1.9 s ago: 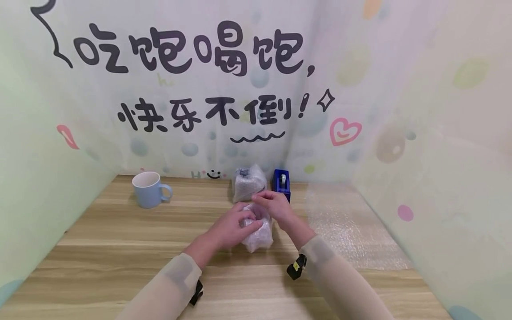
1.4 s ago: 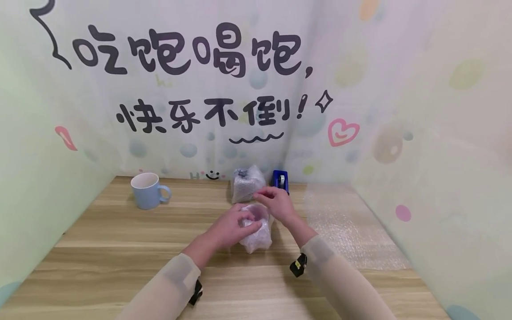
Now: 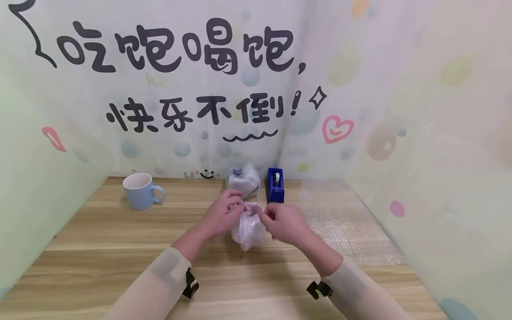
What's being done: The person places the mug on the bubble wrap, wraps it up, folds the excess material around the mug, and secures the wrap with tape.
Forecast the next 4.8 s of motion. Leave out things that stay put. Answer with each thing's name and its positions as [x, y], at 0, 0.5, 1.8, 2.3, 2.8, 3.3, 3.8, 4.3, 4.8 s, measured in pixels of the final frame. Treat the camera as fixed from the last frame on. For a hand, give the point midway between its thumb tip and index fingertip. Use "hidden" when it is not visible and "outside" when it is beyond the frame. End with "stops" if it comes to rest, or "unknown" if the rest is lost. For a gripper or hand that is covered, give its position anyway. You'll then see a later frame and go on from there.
bubble-wrapped pink mug: [249, 227] [244, 225] [205, 202] [207, 183] stops
left hand: [245, 207] [239, 208] [191, 207] [203, 194] [207, 194] [215, 210] [219, 218] [213, 220] [210, 221]
right hand: [259, 219] [253, 239] [220, 204] [216, 198] [217, 199] [235, 212] [293, 211] [331, 231] [338, 223]

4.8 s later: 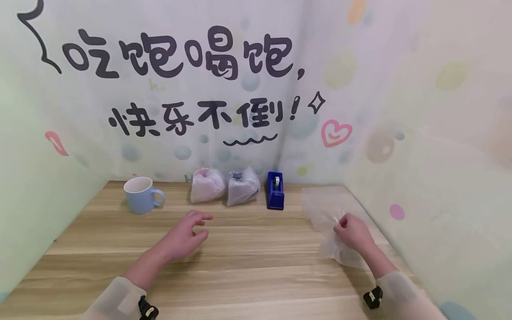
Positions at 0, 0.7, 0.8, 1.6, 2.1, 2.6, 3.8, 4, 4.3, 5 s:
light blue mug: [140, 196] [140, 196] [140, 196] [140, 196] [140, 196] [140, 196] [142, 194] [156, 192] [205, 194] [251, 230]
bubble wrap sheet: [336, 224] [297, 189] [269, 198] [238, 263] stops
left hand: [210, 223] [200, 214] [193, 205] [207, 242] [202, 248] [192, 221] [143, 192] [156, 189] [205, 194] [251, 227]
right hand: [338, 226] [329, 203] [315, 213] [269, 271] [275, 251] stops

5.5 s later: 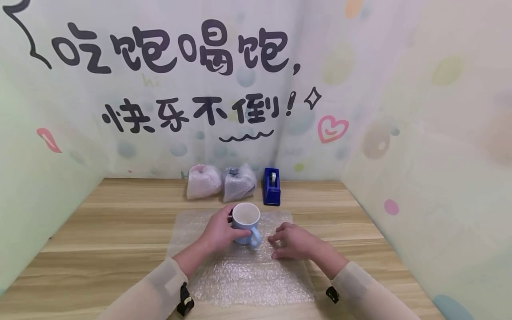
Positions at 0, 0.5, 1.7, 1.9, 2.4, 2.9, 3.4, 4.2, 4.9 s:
left hand: [247, 220] [246, 220] [246, 222] [246, 222] [245, 222] [245, 222] [183, 203] [187, 215] [235, 207]
right hand: [269, 248] [269, 247] [269, 208] [261, 209] [255, 215] [257, 217] stops

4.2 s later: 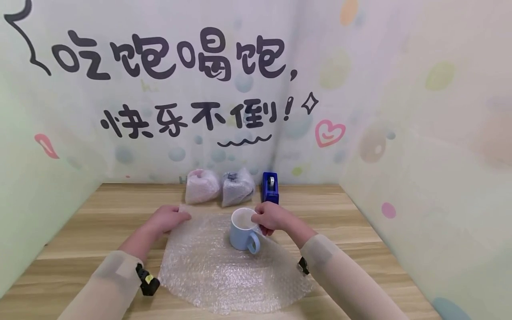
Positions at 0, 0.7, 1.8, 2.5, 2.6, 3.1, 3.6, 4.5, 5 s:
bubble wrap sheet: [232, 260] [247, 266] [253, 267] [253, 269] [253, 268] [260, 265] [262, 264] [266, 246] [253, 235]
left hand: [186, 219] [233, 211] [239, 231] [242, 231] [243, 232] [238, 231] stops
right hand: [257, 221] [256, 222] [255, 220] [249, 225] [248, 231] [251, 230] [251, 231] [246, 280] [239, 214]

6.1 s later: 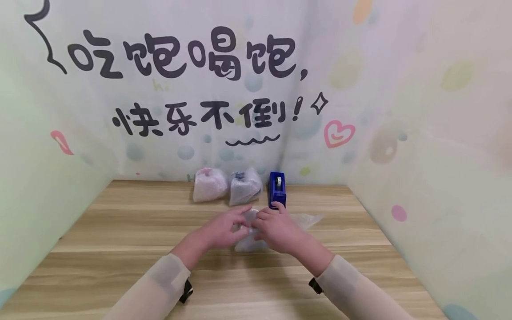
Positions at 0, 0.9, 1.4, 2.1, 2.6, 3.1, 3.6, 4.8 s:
bubble wrap sheet: [260, 236] [265, 234] [254, 245] [256, 246] [257, 232] stops
left hand: [245, 230] [245, 229] [246, 218] [252, 224] [254, 223] [251, 221] [253, 218] [257, 233]
right hand: [254, 232] [264, 221] [258, 231] [259, 266] [264, 234] [261, 224] [261, 219] [256, 229]

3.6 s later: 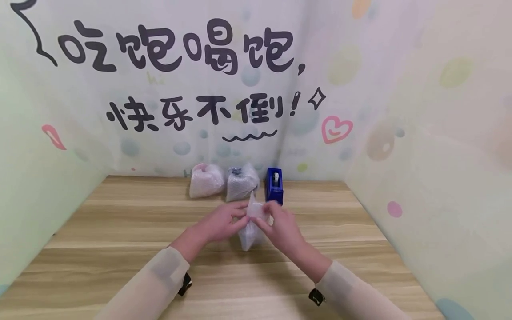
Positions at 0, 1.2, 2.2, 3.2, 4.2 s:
left hand: [250, 215] [254, 229] [254, 231] stops
right hand: [257, 216] [253, 226] [253, 226] [277, 187] [278, 181]

